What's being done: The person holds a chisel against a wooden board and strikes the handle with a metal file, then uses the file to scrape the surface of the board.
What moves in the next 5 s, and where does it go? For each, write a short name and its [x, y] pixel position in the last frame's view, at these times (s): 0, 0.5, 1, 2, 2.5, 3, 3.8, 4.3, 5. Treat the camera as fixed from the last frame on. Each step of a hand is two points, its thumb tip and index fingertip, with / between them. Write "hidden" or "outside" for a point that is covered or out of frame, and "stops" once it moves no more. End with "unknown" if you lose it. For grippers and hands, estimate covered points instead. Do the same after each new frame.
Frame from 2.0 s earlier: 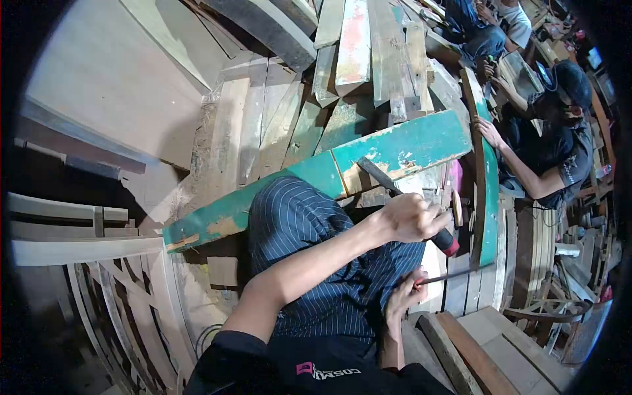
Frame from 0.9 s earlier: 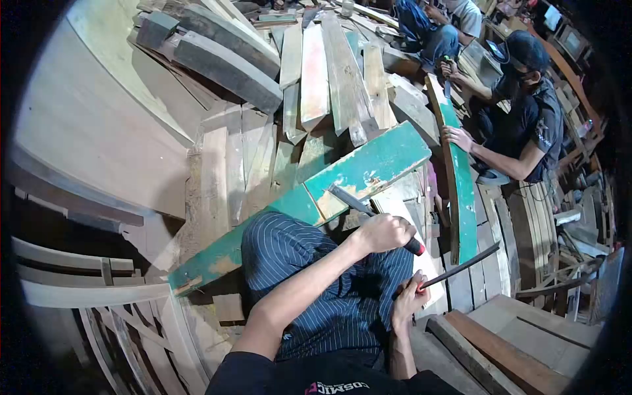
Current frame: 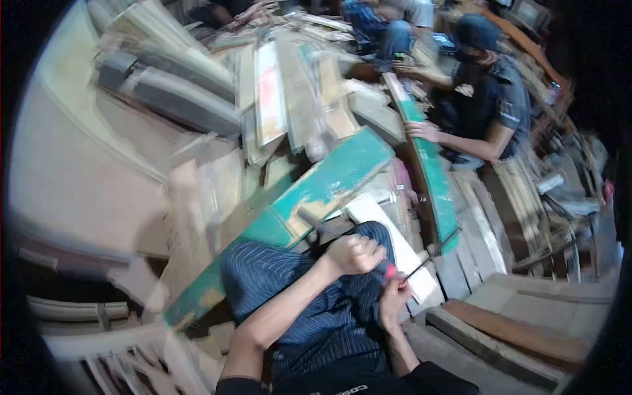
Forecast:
chisel with black and red handle: [332, 235] [336, 227] [332, 224] [333, 221] stops
metal file with red handle: [427, 259] [431, 253] [447, 262] [414, 273] [424, 271] [424, 271] [424, 267] [419, 263] [405, 255]
left hand: [380, 252]/[371, 253] [376, 241]/[371, 241] [377, 236]/[371, 236] [383, 235]/[375, 234] [379, 234]/[373, 232] stops
right hand: [398, 272]/[394, 287] [400, 268]/[399, 285] [407, 266]/[405, 284] [381, 278]/[379, 293] [386, 276]/[381, 291] [384, 276]/[379, 290] [384, 276]/[382, 290] [381, 277]/[380, 291] [377, 276]/[375, 289]

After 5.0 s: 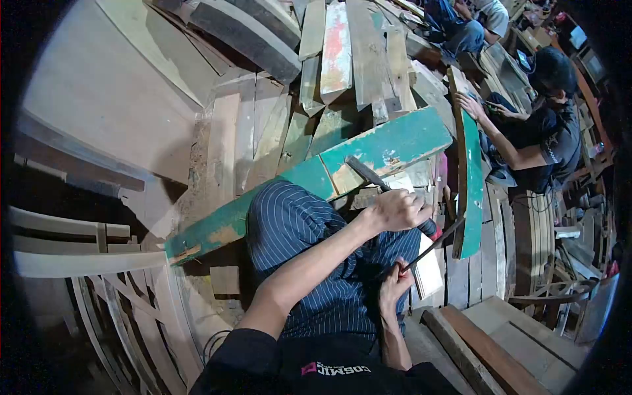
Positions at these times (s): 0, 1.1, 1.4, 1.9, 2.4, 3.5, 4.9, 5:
chisel with black and red handle: [382, 186] [385, 190] [383, 188] [383, 189] [382, 189] [376, 199] [379, 192] [380, 193]
metal file with red handle: [433, 246] [440, 274] [434, 262] [448, 264] [438, 245] [442, 244] [436, 254] [430, 247]
left hand: [419, 212]/[416, 210] [424, 217]/[418, 215] [418, 214]/[422, 210] [420, 213]/[419, 210] [420, 213]/[418, 211] [413, 230]/[412, 227] [416, 218]/[413, 217] [417, 220]/[412, 219]

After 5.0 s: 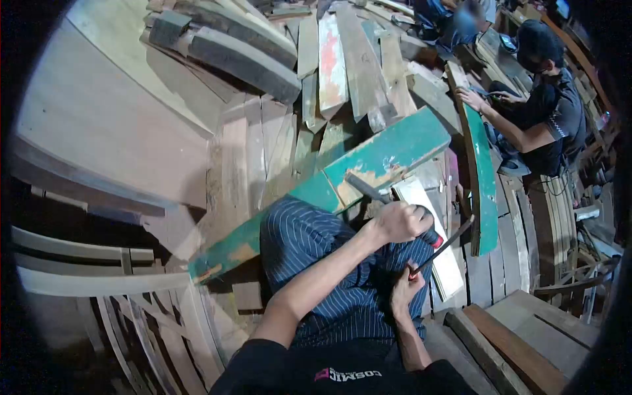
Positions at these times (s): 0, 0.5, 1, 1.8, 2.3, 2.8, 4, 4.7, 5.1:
metal file with red handle: [442, 248] [435, 240] [435, 240] [439, 238] [439, 241] [447, 234] [447, 230] stops
right hand: [407, 266]/[406, 280] [405, 263]/[403, 274] [406, 262]/[403, 277] [404, 262]/[400, 274] [405, 263]/[403, 274] [406, 263]/[404, 274] [404, 263]/[402, 265] [406, 262]/[404, 272] [405, 263]/[403, 272]

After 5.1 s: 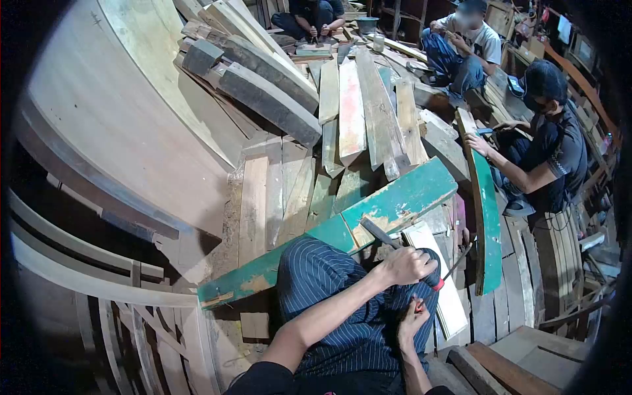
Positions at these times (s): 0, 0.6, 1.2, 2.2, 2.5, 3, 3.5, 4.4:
metal file with red handle: [452, 270] [451, 271] [452, 270] [451, 274] [451, 303] [453, 298] [445, 290] [462, 299]

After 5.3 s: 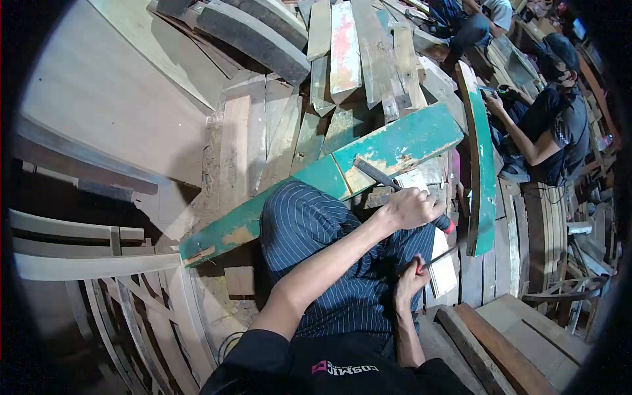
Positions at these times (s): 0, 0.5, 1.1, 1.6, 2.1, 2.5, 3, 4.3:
metal file with red handle: [445, 253] [453, 247] [446, 240] [452, 247] [465, 253] [449, 236] [450, 240] [467, 251]

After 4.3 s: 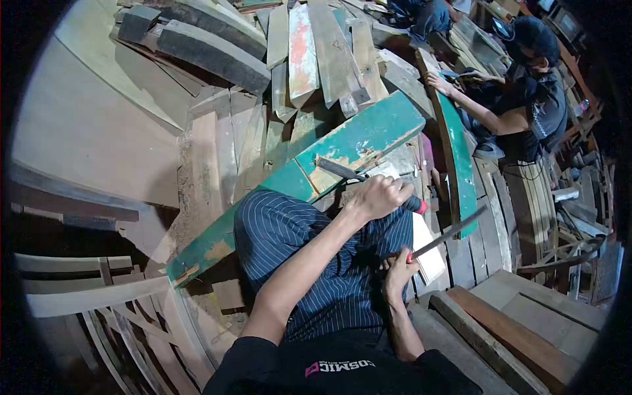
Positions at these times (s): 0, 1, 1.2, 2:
metal file with red handle: [446, 235] [425, 218] [429, 230] [422, 216]
right hand: [405, 246]/[397, 255] [393, 250]/[393, 262] stops

